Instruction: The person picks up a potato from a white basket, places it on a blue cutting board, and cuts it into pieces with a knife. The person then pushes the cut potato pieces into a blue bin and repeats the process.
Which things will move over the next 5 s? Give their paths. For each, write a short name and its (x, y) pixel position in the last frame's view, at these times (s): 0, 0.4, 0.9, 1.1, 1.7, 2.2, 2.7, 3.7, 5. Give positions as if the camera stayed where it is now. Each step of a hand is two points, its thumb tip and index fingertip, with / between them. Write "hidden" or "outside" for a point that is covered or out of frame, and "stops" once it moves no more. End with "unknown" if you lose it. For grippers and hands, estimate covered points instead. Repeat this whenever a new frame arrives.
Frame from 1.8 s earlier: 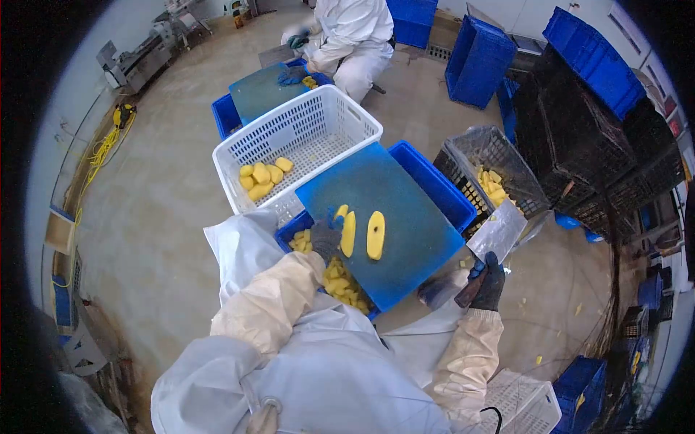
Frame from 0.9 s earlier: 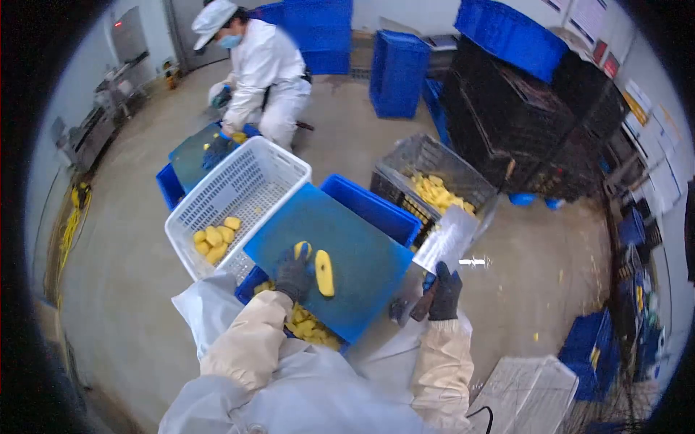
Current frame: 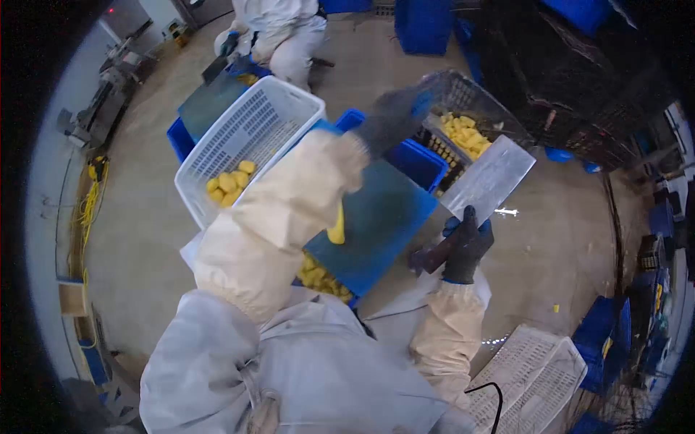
steel cleaver: (485, 184) (420, 196) (351, 224) (346, 221) (346, 217) (378, 216) (357, 225) (358, 224) (394, 218)
potato slice with dark spot: (337, 226) (337, 218) (344, 216) (343, 215) (345, 217) (356, 217) (346, 219) (347, 219) (348, 225)
left hand: (425, 115)/(422, 103) (335, 224)/(325, 212) (344, 223)/(332, 206) (345, 223)/(333, 205) (344, 224)/(334, 207) (348, 224)/(341, 207) (333, 225)/(340, 209) (333, 224)/(340, 209) (359, 209)/(360, 200)
right hand: (470, 209)/(467, 209) (418, 229)/(418, 228) (345, 257)/(356, 254) (342, 253)/(353, 250) (348, 258)/(357, 260) (375, 254)/(385, 251) (368, 263)/(377, 265) (374, 263)/(378, 264) (389, 250)/(395, 256)

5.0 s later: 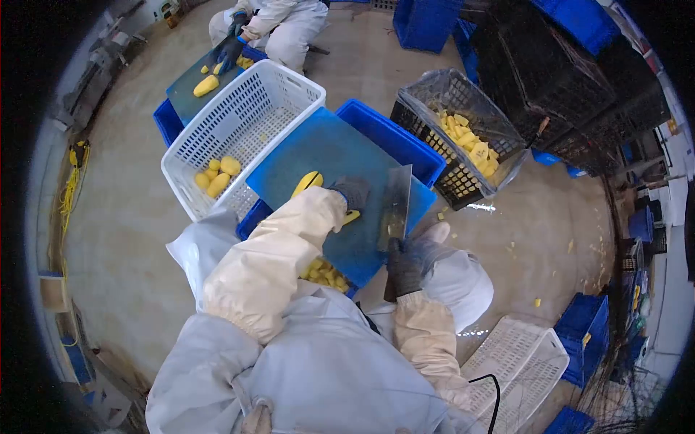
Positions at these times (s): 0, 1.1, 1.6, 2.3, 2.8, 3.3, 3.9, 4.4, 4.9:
steel cleaver: (396, 210) (380, 204) (375, 196) (377, 207) (369, 211) (368, 218) (369, 219) (362, 217) (360, 213)
left hand: (361, 201)/(361, 191) (368, 194)/(362, 186) (371, 189)/(362, 181) (338, 207)/(335, 194) (335, 195)/(331, 177) (363, 195)/(365, 186) (330, 222)/(330, 208) (327, 212)/(326, 204) (328, 213)/(326, 205)
right hand: (392, 242)/(396, 249) (377, 243)/(382, 242) (370, 233)/(375, 233) (377, 243)/(384, 242) (376, 249)/(383, 250) (373, 240)/(376, 235) (375, 255)/(381, 240) (371, 255)/(377, 252) (365, 244)/(373, 239)

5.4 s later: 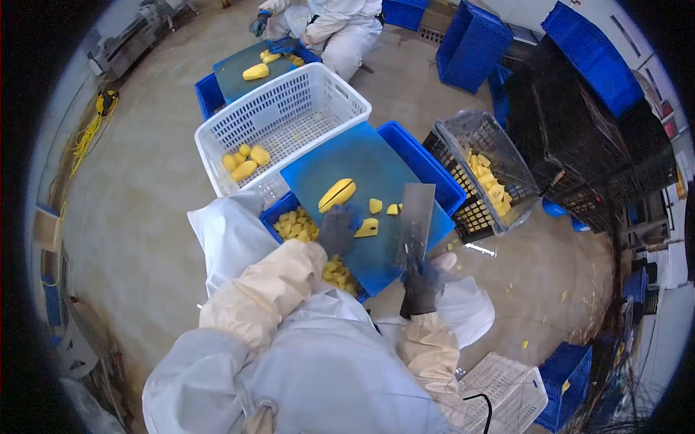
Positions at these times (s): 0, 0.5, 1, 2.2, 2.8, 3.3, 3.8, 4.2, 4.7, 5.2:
steel cleaver: (415, 227) (402, 227) (387, 221) (394, 220) (374, 227) (370, 231) (373, 226) (398, 236) (411, 241) (403, 244)
potato slice with dark spot: (366, 228) (362, 229) (362, 229) (362, 229) (359, 228) (361, 227) (350, 220) (344, 219) stops
squarish potato chunk: (376, 205) (377, 207) (376, 205) (371, 190) stops
left hand: (358, 223)/(357, 211) (374, 210)/(376, 197) (373, 209)/(373, 196) (371, 203)/(366, 190) (354, 231)/(355, 219) (352, 230)/(355, 217) (347, 224)/(349, 210) (384, 225)/(390, 215) (371, 215)/(377, 224) (369, 234)/(366, 223)
right hand: (409, 256)/(408, 262) (400, 260)/(402, 265) (391, 256)/(395, 254) (391, 250)/(396, 250) (380, 265)/(387, 269) (378, 270)/(382, 272) (376, 260)/(383, 263) (402, 264)/(397, 267) (405, 269)/(404, 277) (400, 269)/(396, 275)

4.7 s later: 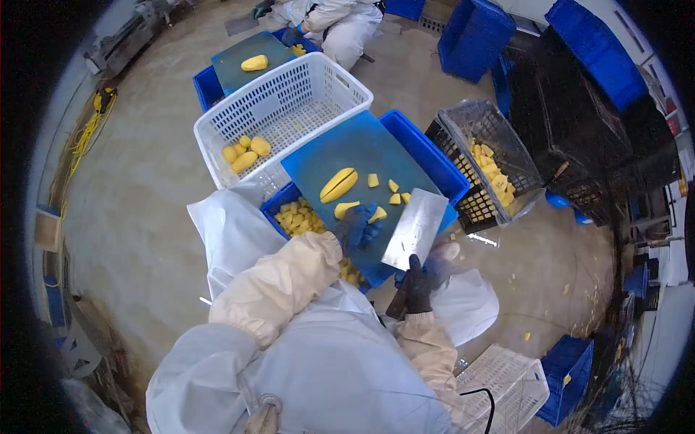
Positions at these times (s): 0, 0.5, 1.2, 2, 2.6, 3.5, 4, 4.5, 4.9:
steel cleaver: (414, 231) (406, 234) (385, 234) (388, 234) (381, 230) (406, 223) (413, 225) (435, 241) (434, 240)
blemished potato chunk: (378, 215) (375, 224) (374, 224) (372, 226) (370, 226) (384, 218) stops
left hand: (373, 205)/(379, 214) (372, 224)/(369, 213) (369, 229)/(365, 219) (366, 235)/(366, 221) (366, 234)/(365, 223) (365, 225)/(366, 211) (402, 212)/(408, 207) (434, 165)/(438, 166) (394, 206)/(396, 201)
right hand: (408, 260)/(407, 267) (403, 260)/(399, 265) (381, 268)/(390, 276) (383, 265)/(389, 271) (375, 266)/(384, 271) (394, 258)/(399, 251) (410, 258)/(408, 261) (429, 260)/(428, 259) (426, 261)/(422, 261)

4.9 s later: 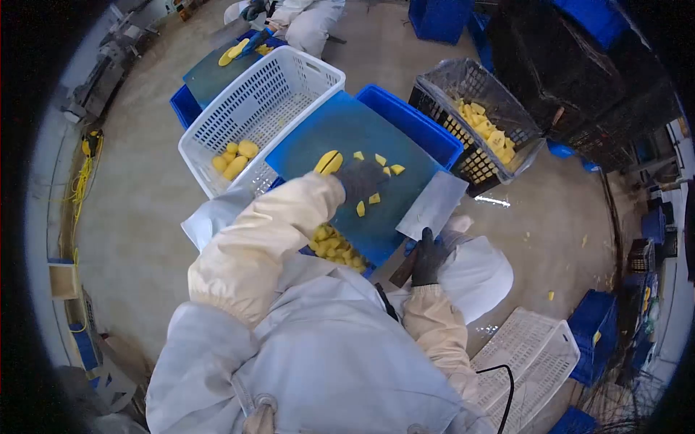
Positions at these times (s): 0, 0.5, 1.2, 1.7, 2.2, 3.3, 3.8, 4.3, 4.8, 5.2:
steel cleaver: (431, 208) (419, 204) (405, 206) (406, 205) (405, 206) (405, 206) (425, 205) (424, 209) (386, 219) (375, 220)
blemished potato chunk: (375, 199) (379, 200) (383, 201) (381, 203) (387, 207) (384, 205) (371, 187) (379, 205) (379, 205) hidden
left hand: (381, 180)/(384, 174) (376, 193)/(378, 188) (380, 200)/(377, 190) (377, 202)/(381, 191) (382, 209)/(383, 195) (374, 204)/(373, 200) (376, 166)/(385, 174) (361, 216)/(358, 205) (333, 228)/(332, 218) (334, 199)/(334, 185)
right hand: (426, 231)/(423, 232) (407, 232)/(412, 235) (401, 234)/(402, 235) (395, 235)/(399, 238) (396, 235)/(402, 238) (396, 243)/(397, 242) (414, 233)/(416, 236) (418, 232)/(416, 238) (395, 259)/(403, 260) (381, 258)/(389, 263)

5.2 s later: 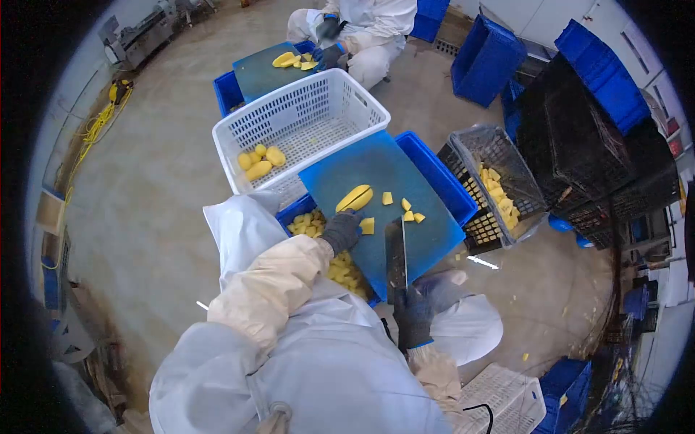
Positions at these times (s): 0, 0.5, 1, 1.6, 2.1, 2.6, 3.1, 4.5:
steel cleaver: (396, 258) (384, 242) (393, 245) (387, 236) (382, 228) (387, 228) (393, 232) (407, 247)
potato slice with dark spot: (365, 226) (369, 231) (374, 230) (376, 229) (374, 227) (373, 227) (374, 226) (384, 226)
left hand: (359, 231)/(361, 217) (368, 236)/(367, 220) (372, 235)/(363, 229) (376, 236)/(364, 236) (374, 236)/(365, 233) (373, 234)/(363, 230) (374, 234)/(366, 233) (377, 232)/(382, 212)
right hand: (395, 294)/(400, 299) (385, 277)/(392, 282) (386, 273)/(389, 273) (374, 269)/(383, 274) (370, 256)/(375, 262) (378, 258)/(383, 259) (392, 254)/(390, 254) (404, 272)/(408, 277)

